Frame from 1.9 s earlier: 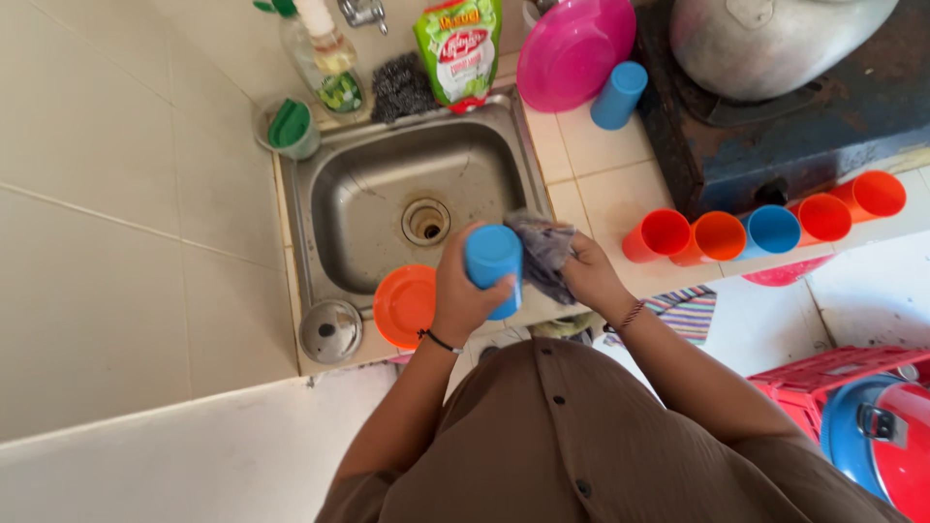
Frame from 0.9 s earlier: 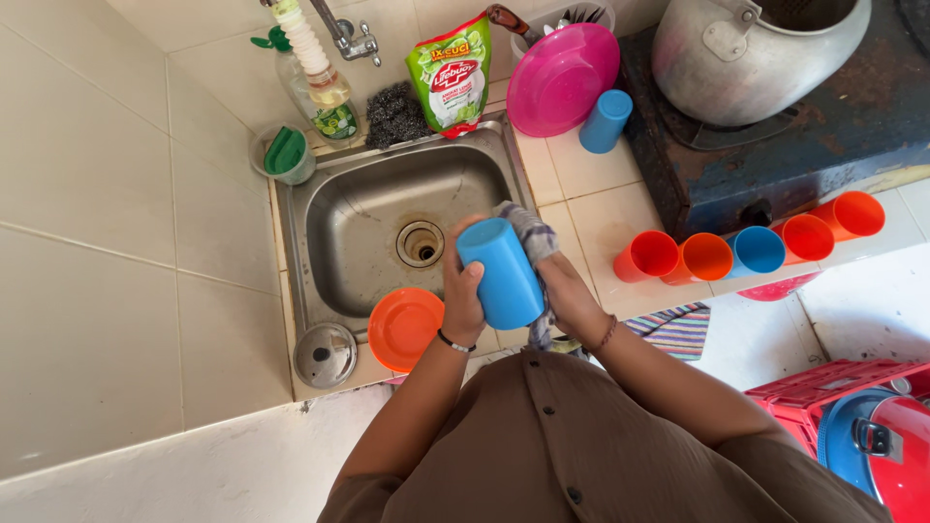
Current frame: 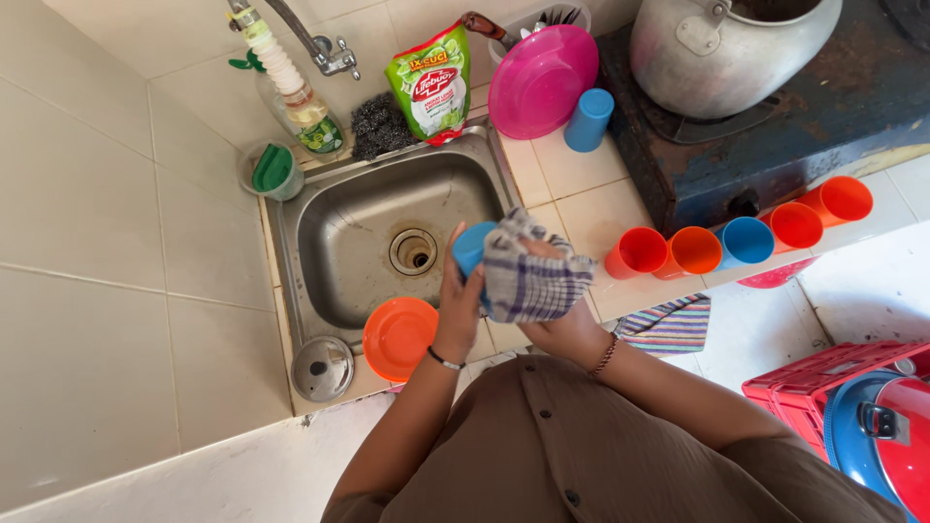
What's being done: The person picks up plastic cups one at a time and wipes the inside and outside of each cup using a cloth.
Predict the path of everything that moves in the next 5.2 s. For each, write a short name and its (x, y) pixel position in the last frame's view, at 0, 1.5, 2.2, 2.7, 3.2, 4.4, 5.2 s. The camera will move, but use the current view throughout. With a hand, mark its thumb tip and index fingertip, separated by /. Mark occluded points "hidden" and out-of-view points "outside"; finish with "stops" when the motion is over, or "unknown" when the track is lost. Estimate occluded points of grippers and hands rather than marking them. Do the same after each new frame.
blue plastic cup: (478, 261) (467, 280) (467, 266) (498, 267) (497, 283) (490, 283) (494, 293)
grey and purple checked cloth: (532, 273) (512, 282) (509, 277) (549, 274) (537, 285) (535, 291) (529, 316)
left hand: (484, 263)/(471, 230) (435, 268)/(479, 261) (434, 254)/(476, 250) (469, 256)/(482, 255) (459, 255)/(479, 250) (452, 269)/(473, 260) (461, 266)/(473, 260)
right hand: (506, 303)/(506, 258) (524, 352)/(499, 309) (519, 334)/(535, 252) (515, 307)/(515, 288) (492, 325)/(495, 295) (492, 320)/(501, 293) (491, 334)/(501, 305)

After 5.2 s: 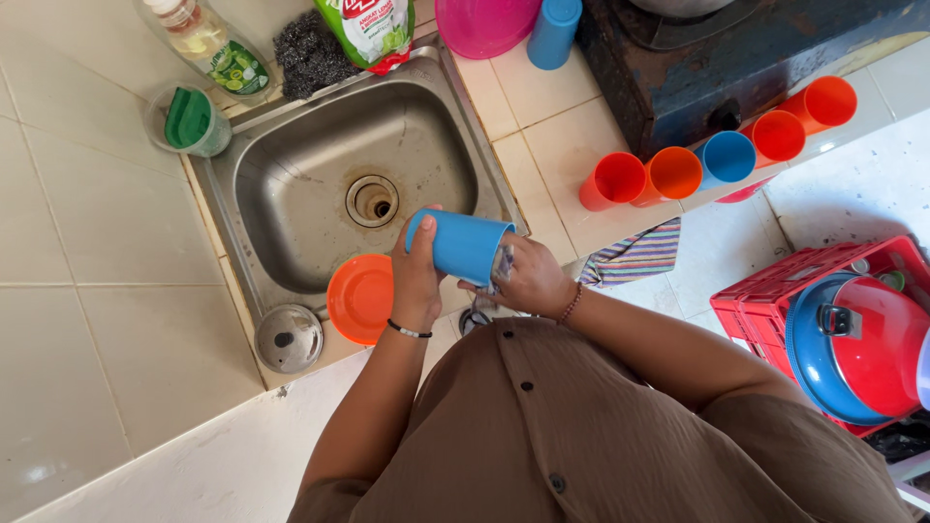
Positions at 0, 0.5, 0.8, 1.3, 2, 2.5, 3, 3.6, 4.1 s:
blue plastic cup: (462, 245) (440, 230) (464, 226) (550, 198) (528, 154) (580, 125) (601, 122) stops
blue plastic cup: (554, 32) (554, 32) (554, 32) (554, 32) (554, 32) (554, 32) (554, 32) (561, 38) (540, 58)
grey and purple checked cloth: (503, 266) (595, 260) (669, 268) (779, 254) (786, 184) (794, 199) (759, 219) (743, 222) (727, 219)
left hand: (422, 219)/(435, 209) (385, 209)/(416, 206) (416, 213)/(434, 193) (538, 210)/(515, 177) (539, 191)/(508, 161) (578, 166)/(561, 123) (549, 135)/(538, 90) (563, 59)/(541, 10) (540, 70)/(512, 29)
right hand: (464, 289)/(472, 257) (603, 286)/(609, 276) (692, 277)/(682, 250) (812, 258)/(796, 232) (824, 187)/(800, 158) (824, 199)/(804, 180) (798, 218)/(775, 197) (775, 231)/(753, 218) (754, 227)/(733, 208)

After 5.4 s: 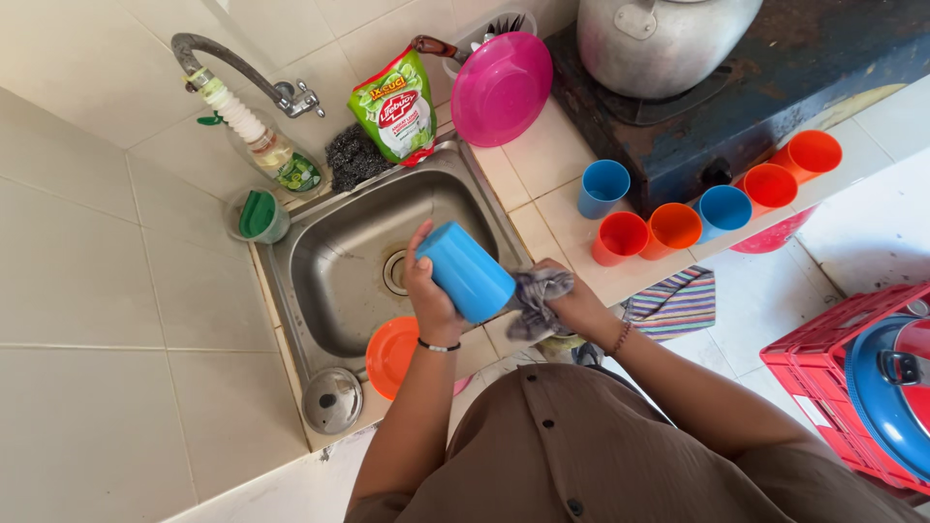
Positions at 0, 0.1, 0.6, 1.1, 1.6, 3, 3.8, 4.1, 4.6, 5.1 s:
blue plastic cup: (465, 272) (462, 271) (484, 264) (476, 267) (497, 264) hidden (487, 296) (489, 297) (453, 246) (472, 256)
grey and purple checked cloth: (536, 301) (555, 292) (510, 309) (508, 298) (533, 290) (498, 307) (533, 287) (537, 294) (533, 296) (513, 280)
left hand: (425, 259)/(431, 223) (426, 257)/(428, 222) (486, 273)/(467, 232) (474, 270)/(458, 231) (479, 258)/(469, 235) (521, 315)/(504, 261) (507, 308)/(488, 253) (491, 305)/(489, 232) (419, 234)/(439, 217) (438, 252)/(478, 243)
right hand: (543, 301)/(534, 279) (562, 285)/(551, 269) (496, 315)/(506, 243) (491, 307)/(512, 246) (514, 295)/(536, 235) (481, 338)/(470, 290) (542, 278)/(525, 246) (546, 281)/(528, 264) (540, 293)/(547, 257) (498, 296)/(531, 241)

